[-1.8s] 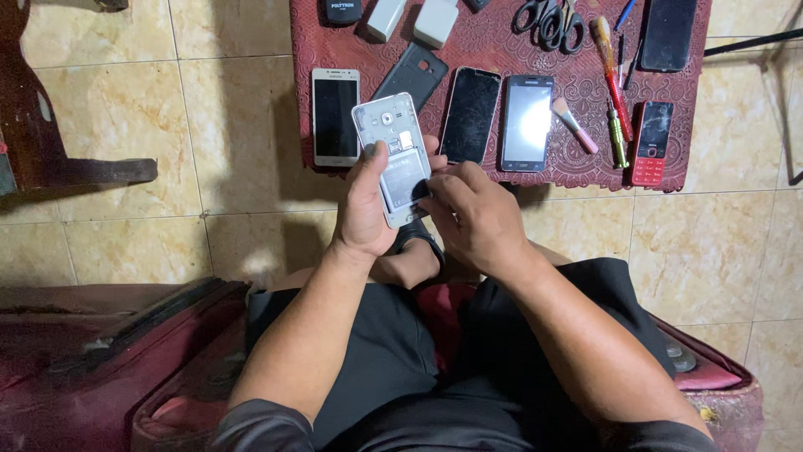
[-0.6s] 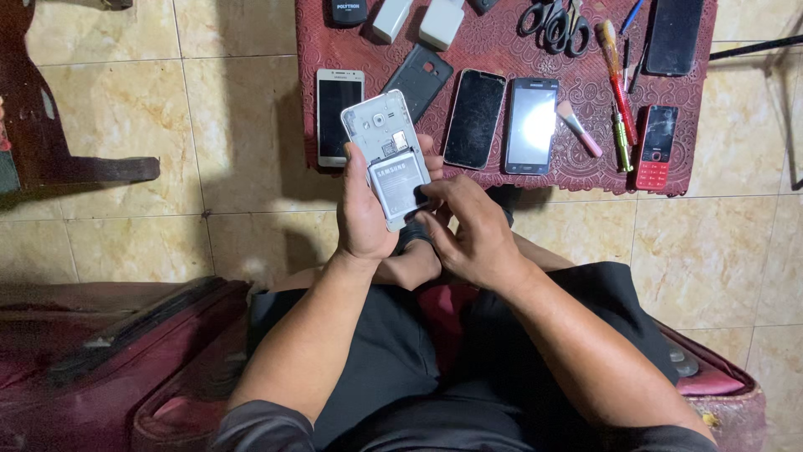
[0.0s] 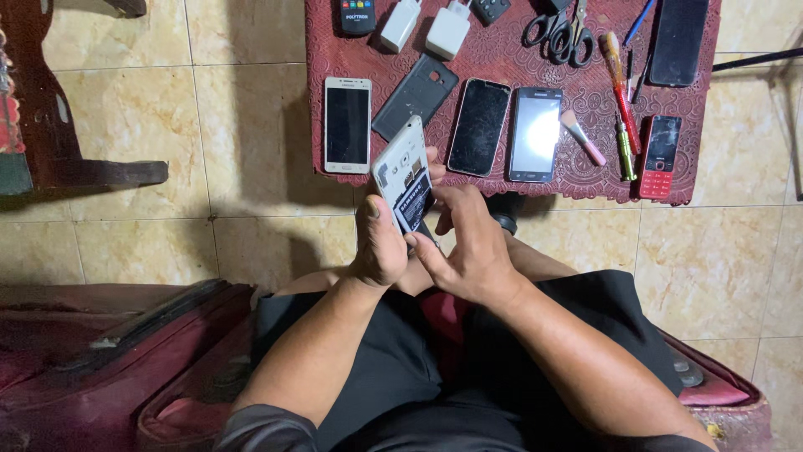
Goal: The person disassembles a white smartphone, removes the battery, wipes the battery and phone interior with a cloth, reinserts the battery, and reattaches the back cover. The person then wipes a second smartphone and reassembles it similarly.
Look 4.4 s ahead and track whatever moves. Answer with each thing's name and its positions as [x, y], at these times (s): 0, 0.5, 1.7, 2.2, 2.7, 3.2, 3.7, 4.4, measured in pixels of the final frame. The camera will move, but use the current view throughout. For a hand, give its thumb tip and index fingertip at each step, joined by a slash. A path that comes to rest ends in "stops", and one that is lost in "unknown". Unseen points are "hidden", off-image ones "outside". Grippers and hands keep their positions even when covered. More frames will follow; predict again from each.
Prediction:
smartphone with white inner body and black front: [404, 180] [396, 172] [415, 175] [299, 135] [260, 134] [277, 122] [293, 113] [363, 145]
Samsung phone battery: [413, 203] [409, 200] [417, 202] [314, 148] [275, 142] [292, 130] [308, 128] [363, 165]
black phone back cover: [417, 94] [417, 94] [417, 94] [417, 94] [397, 116] [386, 106] [372, 147] [444, 186]
left hand: [364, 202]/[416, 146] [355, 189]/[413, 145] [430, 185]/[445, 164] [320, 142]/[322, 122] [278, 136]/[276, 115] [285, 120]/[305, 107] [273, 109]/[323, 99] [364, 168]/[392, 139]
right hand: [411, 239]/[435, 190] [413, 241]/[432, 189] [439, 198]/[426, 202] [438, 209]/[443, 203] [406, 163]/[414, 131] [418, 148]/[425, 145] [423, 194]/[421, 179] [542, 142]/[553, 135]

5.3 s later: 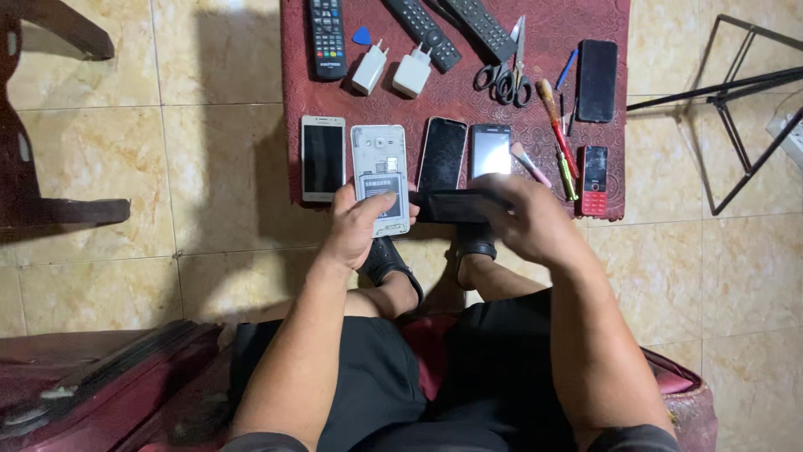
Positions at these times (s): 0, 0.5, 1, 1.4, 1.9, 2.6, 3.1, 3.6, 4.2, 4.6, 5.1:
smartphone with white inner body and black front: [380, 180] [370, 183] [393, 177] [395, 179] [431, 209] [440, 212] [441, 206] [422, 204] [441, 228] [440, 228] [451, 207]
black phone back cover: [459, 206] [402, 170] [390, 176] [393, 178] [431, 208] [441, 212] [443, 206] hidden hidden hidden hidden
left hand: [390, 195]/[400, 181] [367, 178]/[395, 169] [398, 188]/[413, 177] [404, 195]/[416, 179] [433, 221]/[443, 216] [440, 226]/[450, 216] [434, 219]/[429, 194] [447, 229]/[449, 215] [447, 249]/[457, 240] [448, 249]/[456, 238] [423, 228]/[425, 225]
right hand: [484, 207]/[480, 187] [444, 195]/[441, 197] [422, 207]/[422, 209] [419, 209]/[427, 205] [442, 189]/[431, 181] [459, 181]/[439, 181] [453, 179]/[442, 178] [421, 214]/[431, 204] [454, 196]/[449, 195] [460, 207]/[454, 205] [503, 198]/[497, 192]

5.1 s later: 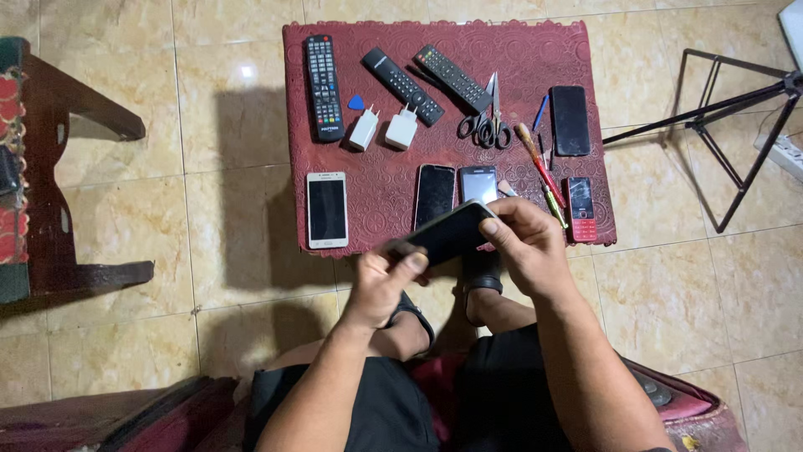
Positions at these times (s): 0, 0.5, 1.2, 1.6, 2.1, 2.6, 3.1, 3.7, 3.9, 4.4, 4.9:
smartphone with white inner body and black front: [442, 236] [446, 244] [437, 277] [431, 269] [394, 258] [379, 262] [375, 263] [377, 262] [395, 227] [398, 228] [406, 215]
left hand: [419, 258]/[420, 256] [421, 265]/[424, 267] [446, 294]/[458, 291] [438, 287]/[446, 285] [384, 237]/[393, 248] [363, 225]/[375, 210] [351, 220]/[361, 204] [360, 224]/[366, 214] [391, 227]/[391, 236] [396, 236]/[403, 240] [401, 246]/[407, 248]
right hand: [486, 224]/[481, 219] [485, 222]/[478, 221] [451, 251]/[445, 250] [444, 248]/[438, 237] [416, 253]/[410, 256] [404, 260]/[395, 271] [385, 284]/[393, 268] [391, 275]/[379, 268] [406, 248]/[399, 244] [413, 241]/[413, 247] [420, 237]/[415, 236]

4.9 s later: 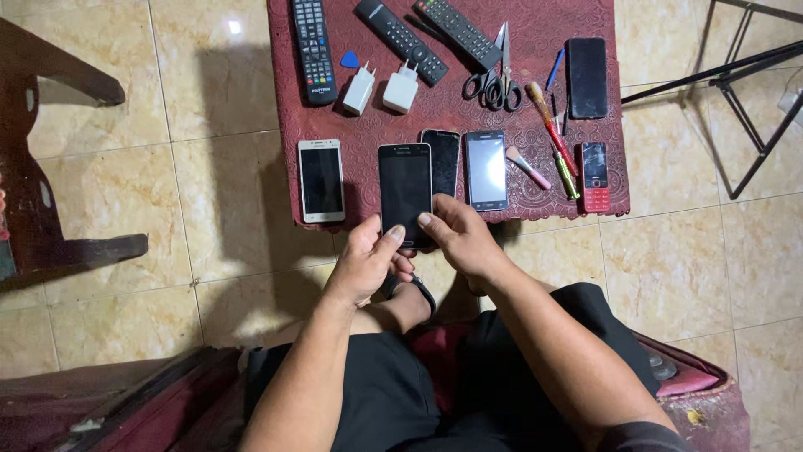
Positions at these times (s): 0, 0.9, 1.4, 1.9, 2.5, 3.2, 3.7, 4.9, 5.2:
smartphone with white inner body and black front: [405, 196] [373, 181] stops
rose gold smartphone: [443, 161] [443, 161] [443, 161] [443, 161] [443, 161] [435, 159] [433, 177] [423, 334] [494, 441]
left hand: [400, 228]/[407, 230] [397, 225]/[386, 212] [399, 229]/[391, 231] outside [419, 218]/[413, 196] [425, 164]/[412, 161] [444, 181]/[434, 191] [417, 320]/[439, 299] [479, 422]/[517, 390]
right hand: [421, 218]/[415, 217] [397, 196]/[398, 199] [394, 204]/[398, 199] [456, 273]/[460, 257] [450, 237]/[460, 223] [443, 180]/[451, 168] [432, 224]/[432, 207] outside outside

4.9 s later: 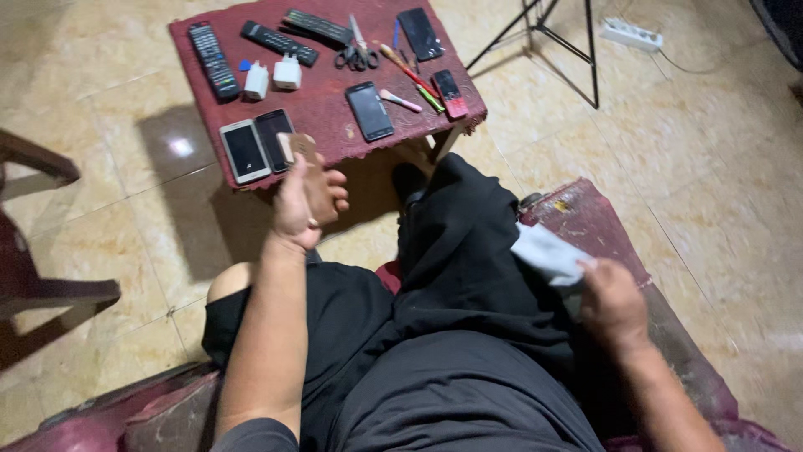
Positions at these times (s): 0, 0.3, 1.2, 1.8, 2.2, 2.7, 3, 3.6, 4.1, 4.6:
rose gold smartphone: [309, 176] [381, 236] [381, 294] [291, 224] [236, 240] [242, 234] [279, 257] [237, 223] [224, 220] [215, 226]
white wiping cloth: [550, 254] [428, 236] [370, 272] [285, 248] [253, 254] [251, 244] [251, 211] [267, 206] [248, 216] [237, 186]
left hand: [297, 160]/[322, 162] [361, 219]/[397, 209] [372, 308]/[406, 281] [293, 236]/[330, 237] [211, 246]/[249, 223] [224, 241]/[269, 217] [251, 236]/[301, 225] [245, 232]/[242, 194] [216, 236]/[254, 203] [249, 229]/[291, 201]
right hand: [584, 286]/[579, 263] [461, 268]/[447, 250] [399, 262]/[387, 242] [297, 256]/[278, 223] [267, 267]/[235, 240] [271, 246]/[247, 220] [262, 224]/[235, 202] [277, 224]/[269, 203] [270, 266]/[243, 238] [261, 218]/[237, 189]

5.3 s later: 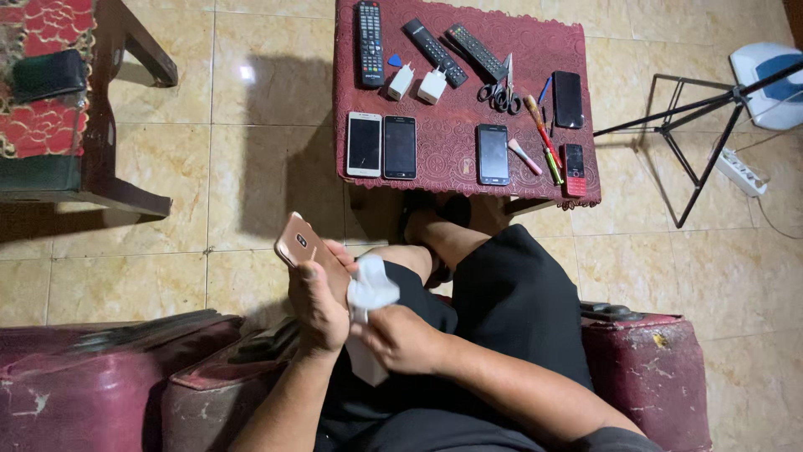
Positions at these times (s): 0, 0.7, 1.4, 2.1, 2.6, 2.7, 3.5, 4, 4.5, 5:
rose gold smartphone: [315, 260] [364, 257] [397, 280] [359, 258] [354, 250] [361, 304] [351, 258] [368, 251] [393, 275] [386, 285]
white wiping cloth: [371, 291] [381, 276] [392, 233] [378, 277] [374, 258] [384, 217] [384, 273] [370, 277] [413, 283] [406, 337]
left hand: [304, 264]/[330, 243] [343, 264]/[387, 267] [385, 292]/[410, 273] [335, 244]/[388, 250] [332, 246]/[384, 246] [340, 247]/[392, 242] [353, 261]/[368, 254] [348, 255]/[391, 264] [375, 270]/[413, 259] [376, 268]/[379, 253]
right hand: [354, 330]/[365, 327] [375, 309]/[376, 293] [408, 251]/[407, 247] [366, 335]/[361, 309] [355, 318]/[347, 290] [360, 271]/[361, 252] [374, 319]/[375, 309] [369, 342]/[346, 312] [411, 257]/[406, 230] [390, 290]/[385, 251]

